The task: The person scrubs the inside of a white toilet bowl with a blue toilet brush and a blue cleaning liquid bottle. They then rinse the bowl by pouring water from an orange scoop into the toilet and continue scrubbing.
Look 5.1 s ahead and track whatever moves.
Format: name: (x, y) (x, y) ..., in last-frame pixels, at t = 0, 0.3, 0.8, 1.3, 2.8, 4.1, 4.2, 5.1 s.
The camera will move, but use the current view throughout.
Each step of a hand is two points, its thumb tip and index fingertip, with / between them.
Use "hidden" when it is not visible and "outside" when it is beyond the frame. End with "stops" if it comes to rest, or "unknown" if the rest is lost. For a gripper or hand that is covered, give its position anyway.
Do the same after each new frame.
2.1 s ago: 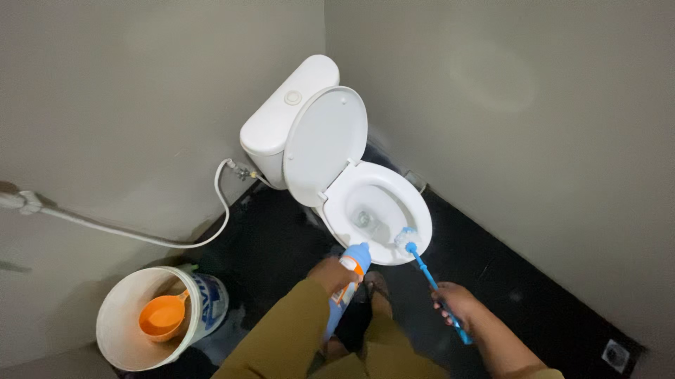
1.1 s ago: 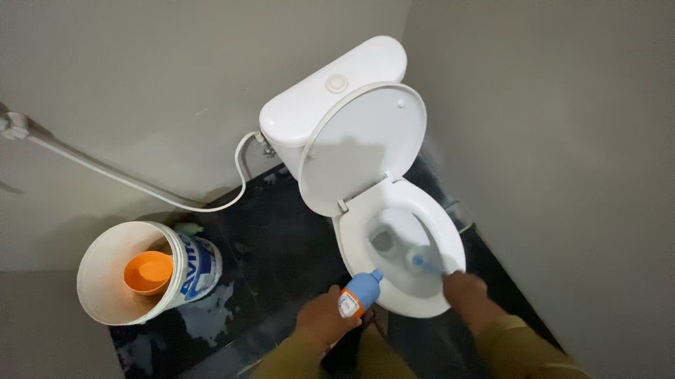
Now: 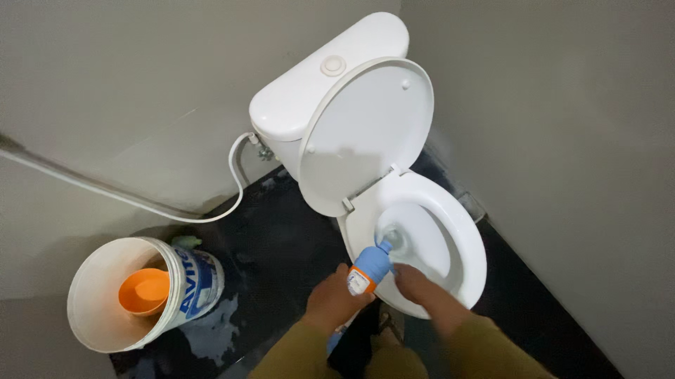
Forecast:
blue toilet brush: (392, 268) (428, 268) (454, 261) (436, 284) (417, 216) (465, 301) (478, 311) (449, 263)
blue cleaning liquid bottle: (359, 284) (354, 283) (363, 285) (373, 268) (372, 238) (355, 238) (358, 239) (391, 247)
left hand: (374, 299)/(352, 282) (368, 297)/(349, 279) (376, 302)/(356, 282) (385, 283)/(365, 265) (389, 251)/(367, 219) (375, 252)/(350, 213) (378, 255)/(353, 214) (409, 266)/(389, 230)
right hand: (402, 272)/(397, 270) (448, 285)/(446, 286) (475, 283)/(471, 270) (459, 293)/(455, 283) (436, 261)/(438, 236) (476, 354)/(485, 327) (480, 353)/(493, 327) (461, 312)/(459, 299)

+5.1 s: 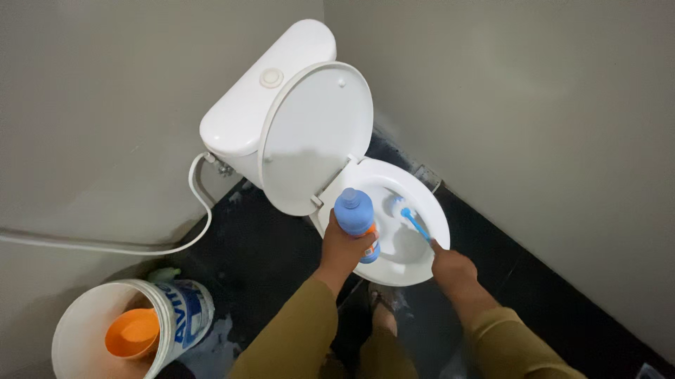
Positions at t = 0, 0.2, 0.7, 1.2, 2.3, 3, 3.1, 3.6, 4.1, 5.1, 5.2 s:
blue toilet brush: (419, 227) (411, 267) (399, 250) (365, 227) (393, 246) (380, 222) (388, 233) (365, 223) (368, 244) (337, 231) (341, 222)
blue cleaning liquid bottle: (358, 223) (343, 227) (327, 222) (330, 212) (328, 218) (319, 219) (318, 219) (319, 217) (315, 222) (303, 228) (299, 226)
left hand: (376, 235)/(353, 208) (363, 238)/(338, 210) (347, 230)/(320, 203) (349, 214)/(321, 195) (346, 222)/(320, 203) (340, 222)/(311, 204) (337, 222)/(309, 204) (339, 219)/(312, 201) (334, 225)/(304, 207) (325, 233)/(295, 210) (322, 232)/(293, 208)
right hand: (438, 268)/(434, 257) (429, 274)/(426, 270) (418, 256)/(414, 254) (379, 243)/(371, 243) (414, 253)/(409, 245) (402, 241)/(397, 234) (407, 245)/(401, 240) (372, 246)/(370, 243) (398, 256)/(392, 254) (358, 266)/(350, 242) (363, 263)/(358, 239)

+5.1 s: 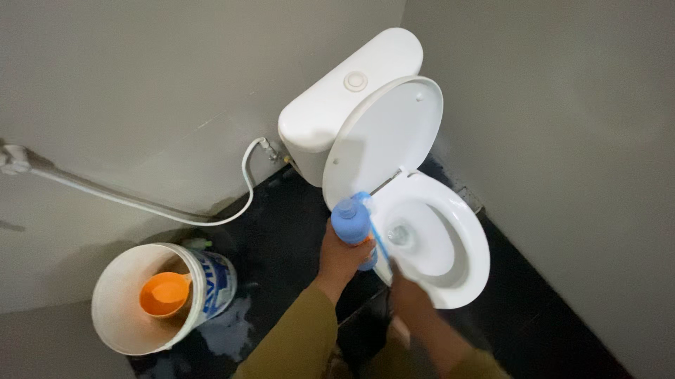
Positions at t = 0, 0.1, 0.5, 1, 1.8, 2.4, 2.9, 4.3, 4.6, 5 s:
blue toilet brush: (379, 239) (384, 231) (408, 210) (430, 216) (410, 288) (395, 305) (425, 332) (466, 290) (446, 304) (456, 243)
blue cleaning liquid bottle: (353, 232) (350, 228) (356, 231) (370, 205) (376, 208) (400, 249) (405, 252) (406, 219) (414, 218) (408, 216)
left hand: (374, 241)/(348, 211) (372, 240)/(347, 210) (376, 246)/(355, 211) (389, 222)/(373, 188) (388, 232)/(387, 197) (410, 273)/(411, 240) (413, 276)/(413, 237) (416, 240)/(414, 212) (425, 240)/(423, 215) (421, 237)/(419, 212)
right hand: (393, 278)/(389, 253) (399, 277)/(398, 252) (416, 251)/(419, 230) (419, 252)/(428, 235) (397, 322)/(406, 320) (392, 364)/(412, 345) outside/(410, 358) (437, 316)/(453, 308) (422, 338)/(440, 331) (450, 290)/(460, 281)

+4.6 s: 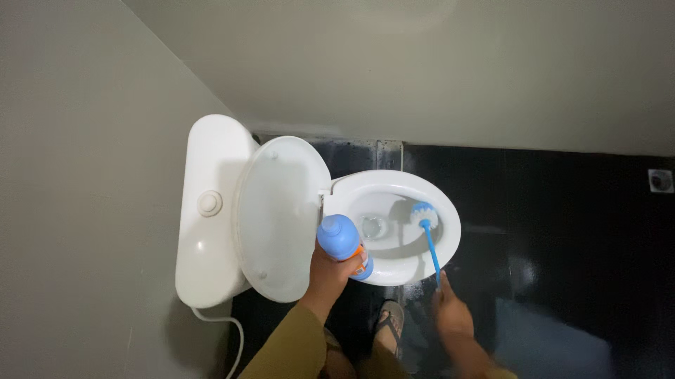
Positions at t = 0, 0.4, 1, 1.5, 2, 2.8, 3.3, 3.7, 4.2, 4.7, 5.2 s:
blue toilet brush: (432, 251) (397, 208) (362, 224) (363, 295) (354, 284) (395, 284) (432, 286) (426, 264) (340, 188) (473, 188) (478, 209)
blue cleaning liquid bottle: (343, 246) (338, 248) (329, 263) (322, 282) (318, 295) (320, 298) (332, 297) (316, 309) (307, 300) (387, 297) (345, 280)
white toilet lid: (283, 218) (283, 218) (283, 218) (283, 218) (283, 218) (283, 218) (283, 218) (283, 218) (291, 216) (384, 219) (394, 216)
left hand: (363, 257)/(348, 235) (359, 256)/(343, 235) (351, 275)/(332, 250) (342, 291)/(322, 265) (340, 306)/(317, 277) (341, 310)/(318, 281) (351, 310)/(332, 280) (341, 324)/(321, 295) (332, 318)/(291, 273) (396, 329)/(386, 280) (362, 281)/(349, 263)
right hand: (436, 293)/(445, 273) (421, 248)/(423, 232) (397, 252)/(393, 233) (383, 326)/(376, 305) (377, 317)/(368, 285) (410, 325)/(413, 310) (428, 326)/(434, 310) (431, 302)/(434, 282) (359, 251)/(349, 246) (452, 227)/(453, 232) (464, 228)/(463, 233)

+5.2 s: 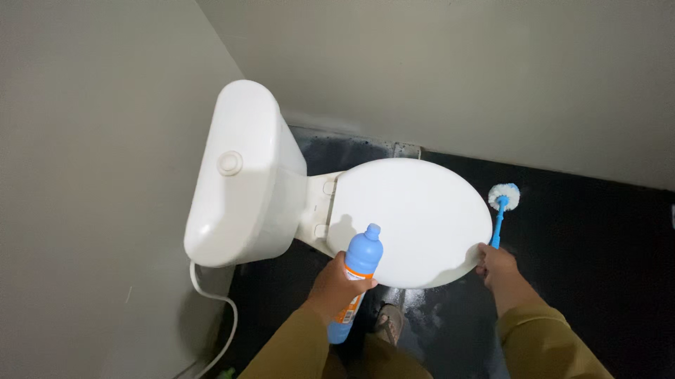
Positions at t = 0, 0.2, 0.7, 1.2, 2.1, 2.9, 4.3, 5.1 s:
blue toilet brush: (498, 225) (494, 231) (484, 248) (401, 260) (350, 246) (334, 227) (326, 233) (331, 249)
blue cleaning liquid bottle: (354, 282) (364, 289) (374, 293) (348, 311) (292, 329) (278, 338) (276, 298) (275, 304)
white toilet lid: (408, 222) (408, 222) (394, 230) stops
left hand: (374, 284)/(359, 264) (384, 287)/(368, 270) (390, 293)/(375, 281) (364, 314)/(347, 294) (308, 317)/(290, 311) (291, 331)/(278, 322) (295, 310)/(268, 272) (293, 317)/(272, 283)
right hand: (481, 244)/(480, 249) (476, 248)/(480, 255) (480, 286)/(489, 277) (440, 307)/(440, 284) (372, 291)/(374, 265) (348, 277)/(344, 247) (346, 273)/(344, 243) (348, 289)/(346, 256)

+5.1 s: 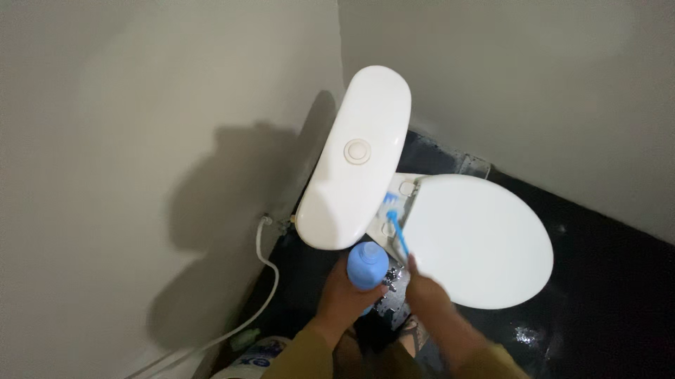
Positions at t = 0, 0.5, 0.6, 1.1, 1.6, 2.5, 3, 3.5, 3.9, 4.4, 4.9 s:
blue toilet brush: (400, 236) (394, 225) (392, 221) (397, 236) (429, 243) (348, 203) (393, 262) (403, 203) (481, 277) (471, 259) (483, 250)
blue cleaning liquid bottle: (367, 272) (360, 274) (361, 274) (363, 283) (359, 272) (311, 274) (306, 277) (320, 268) (352, 283) (408, 295) (419, 290)
left hand: (386, 288)/(365, 251) (380, 290)/(358, 259) (379, 291)/(356, 261) (384, 301)/(362, 269) (385, 285)/(359, 247) (340, 278)/(306, 237) (334, 279)/(303, 240) (348, 275)/(321, 237) (375, 298)/(352, 256) (433, 309)/(410, 266) (444, 306)/(420, 259)
right hand: (410, 278)/(413, 246) (403, 282)/(405, 253) (395, 275)/(399, 245) (414, 276)/(415, 248) (440, 296)/(439, 270) (394, 240)/(386, 214) (428, 298)/(420, 264) (427, 272)/(422, 236) (475, 303)/(479, 280) (476, 301)/(481, 276) (484, 294)/(488, 269)

